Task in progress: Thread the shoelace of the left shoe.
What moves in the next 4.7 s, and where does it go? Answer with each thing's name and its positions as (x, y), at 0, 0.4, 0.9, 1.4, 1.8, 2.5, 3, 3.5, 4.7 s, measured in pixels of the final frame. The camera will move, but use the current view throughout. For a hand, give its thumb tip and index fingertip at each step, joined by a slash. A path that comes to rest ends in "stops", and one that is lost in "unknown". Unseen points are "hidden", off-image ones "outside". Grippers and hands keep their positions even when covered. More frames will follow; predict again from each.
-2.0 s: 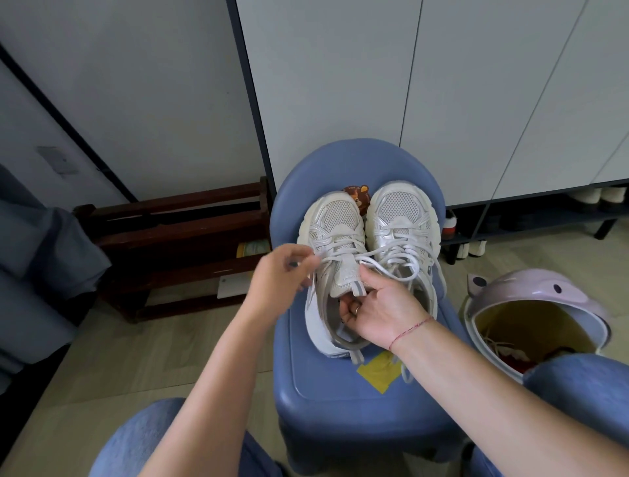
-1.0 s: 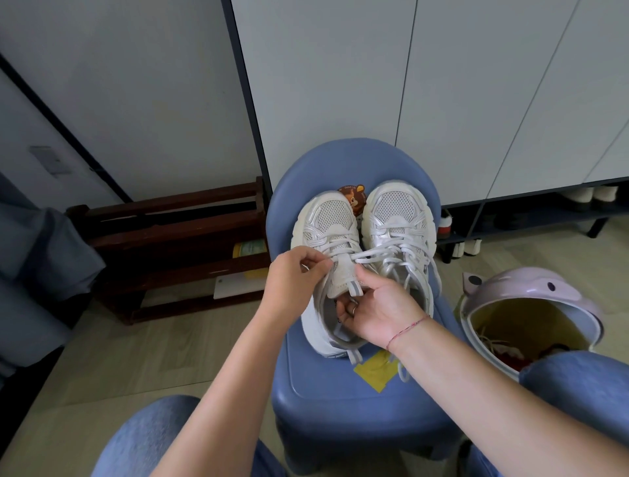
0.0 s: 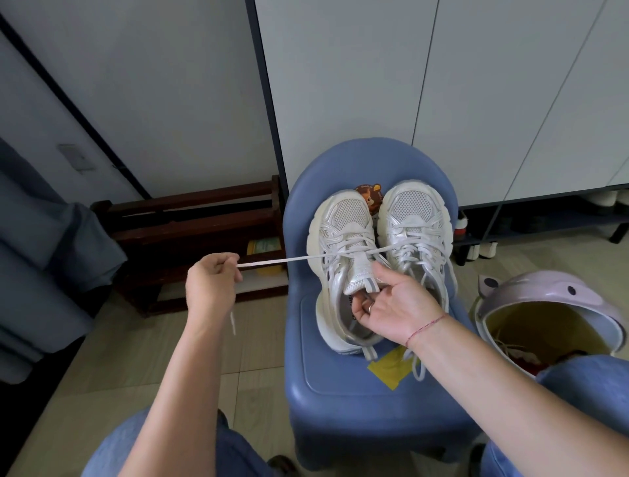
white shoelace: (329, 255) (335, 269) (357, 263) (352, 265) (342, 255) (350, 251) (351, 252) (351, 250) (337, 266)
left hand: (227, 257)/(238, 256) (331, 302)/(327, 319) (326, 290)/(334, 301) (337, 290)/(347, 296) (312, 265)/(324, 267) (338, 253)/(333, 248) (343, 257)/(338, 260) (348, 263)/(341, 270) (335, 259)/(339, 267)
right hand: (363, 261)/(355, 268) (327, 301)/(317, 319) (405, 226)/(388, 224) (349, 268)/(346, 274) (360, 260)/(350, 266) (339, 266)/(332, 271) (355, 267)/(337, 265) (348, 268)/(342, 276) (331, 371)/(343, 372)

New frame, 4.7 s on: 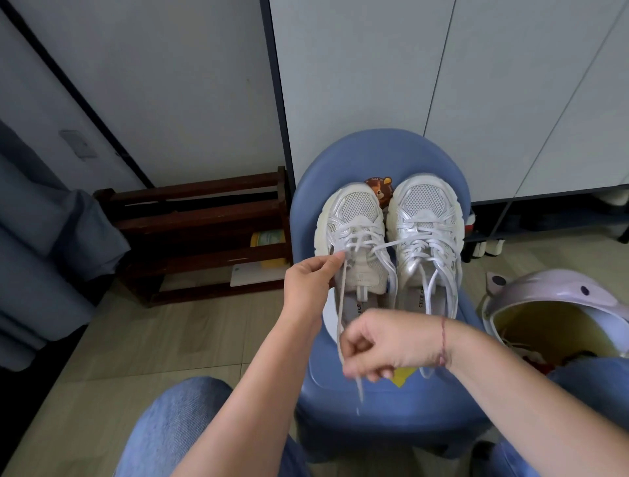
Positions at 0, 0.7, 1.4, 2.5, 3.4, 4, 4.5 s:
white shoelace: (348, 261) (354, 255) (369, 247) (382, 249) (382, 252) (382, 249) (377, 249)
left hand: (344, 254)/(348, 262) (344, 253)/(349, 263) (355, 253)/(350, 266) (392, 270)/(411, 287) (392, 269)/(410, 287) (388, 262)/(397, 269) (368, 271)/(386, 261)
right hand: (340, 368)/(353, 369) (334, 296)/(342, 305) (391, 251)/(381, 240) (414, 229)/(402, 243) (392, 256)/(386, 263) (408, 239)/(407, 247) (394, 249)/(393, 250)

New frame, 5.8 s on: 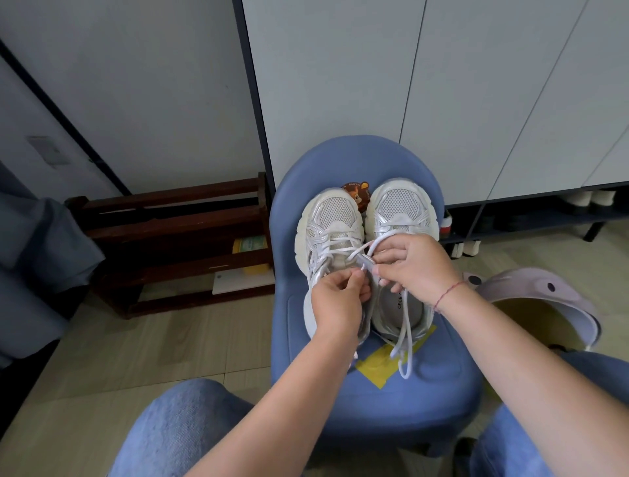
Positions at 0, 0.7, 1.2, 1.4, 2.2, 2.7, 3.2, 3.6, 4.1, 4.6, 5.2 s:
white shoelace: (354, 252) (358, 254) (357, 252) (357, 254) (358, 257) (360, 258) (359, 256) (364, 266) (362, 285) (364, 271) (358, 283)
left hand: (359, 271)/(369, 274) (367, 273)/(376, 282) (353, 260)/(364, 275) (350, 267)/(368, 278) (363, 287)/(360, 301) (380, 289)/(388, 312) (367, 271)/(372, 284) (401, 355)/(399, 361) (397, 348)/(387, 357) (372, 283)/(379, 295) (344, 296)/(335, 308)

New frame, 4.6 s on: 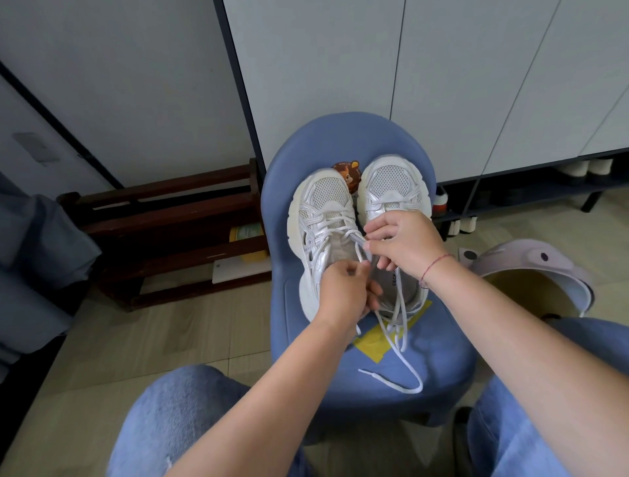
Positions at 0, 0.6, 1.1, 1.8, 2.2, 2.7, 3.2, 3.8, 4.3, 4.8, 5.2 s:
white shoelace: (356, 250) (350, 262) (348, 261) (353, 252) (348, 250) (322, 232) (323, 234) (326, 232) (333, 235) (327, 248) (326, 266)
left hand: (365, 261)/(372, 272) (337, 275)/(328, 287) (336, 269)/(342, 289) (348, 271)/(360, 281) (347, 268)/(360, 278) (293, 231)/(300, 234) (310, 246)/(307, 240) (313, 244)/(311, 242) (332, 242)/(323, 254) (318, 243)/(318, 262) (318, 245)/(319, 255)
right hand: (366, 243)/(364, 233) (364, 244)/(362, 235) (339, 285)/(334, 285) (381, 218)/(368, 224) (363, 231)/(356, 244) (337, 261)/(327, 254) (332, 260)/(319, 254) (330, 262)/(319, 254) (323, 252)/(321, 257) (331, 283)/(335, 293) (345, 347)/(354, 353)

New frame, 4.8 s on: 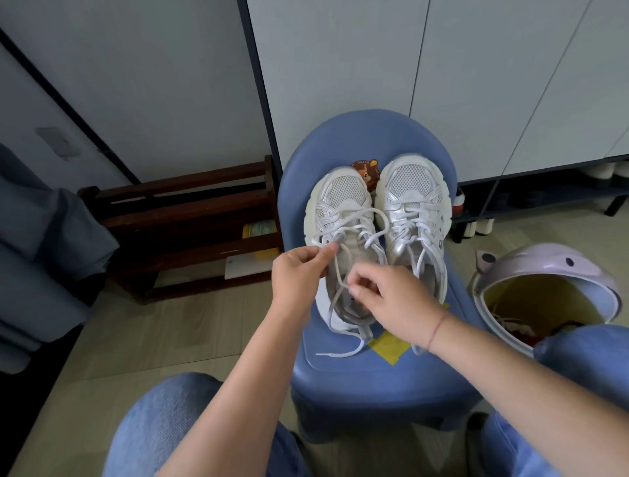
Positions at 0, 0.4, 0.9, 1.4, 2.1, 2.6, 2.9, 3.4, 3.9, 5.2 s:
white shoelace: (346, 248) (345, 266) (342, 255) (343, 261) (347, 265) (354, 266) (373, 242) (376, 244) (372, 244) (361, 245)
left hand: (336, 242)/(335, 261) (336, 245)/(337, 255) (340, 245)/(339, 253) (338, 245)/(337, 251) (340, 245)/(340, 250) (336, 240)/(331, 247) (384, 261)/(397, 272) (375, 258)/(393, 271) (371, 259)/(392, 268) (356, 259)/(362, 261)
right hand: (349, 283)/(354, 294) (363, 348)/(372, 355) (332, 287)/(341, 296) (345, 272)/(344, 274) (356, 261)/(351, 259) (361, 246)/(357, 259) (400, 217)/(391, 223) (417, 209)/(408, 213) (398, 225)/(390, 232) (374, 247)/(375, 244)

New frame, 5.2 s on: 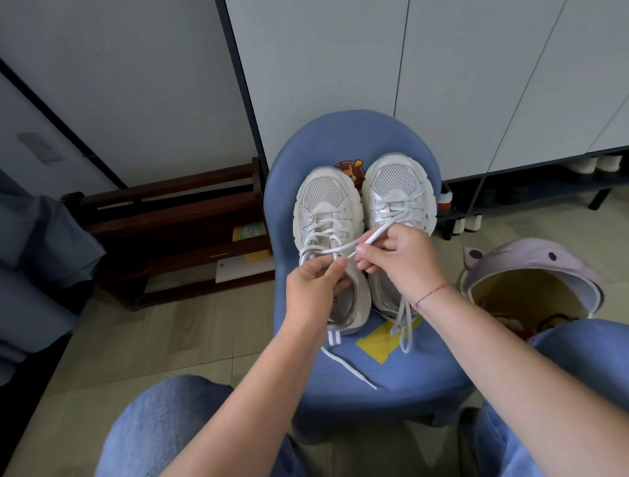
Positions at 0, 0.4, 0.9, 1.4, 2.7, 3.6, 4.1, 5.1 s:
left hand: (342, 260)/(348, 261) (338, 262)/(349, 258) (343, 263)/(351, 255) (341, 263)/(350, 253) (347, 338)/(348, 351) (360, 265)/(363, 276) (386, 365)/(376, 371) (333, 220)/(327, 225)
right hand: (359, 247)/(360, 244) (347, 240)/(349, 245) (348, 232)/(356, 240) (351, 235)/(361, 241) (362, 256)/(364, 251) (365, 256)/(366, 252) (363, 256)/(364, 250) (339, 218)/(343, 220)

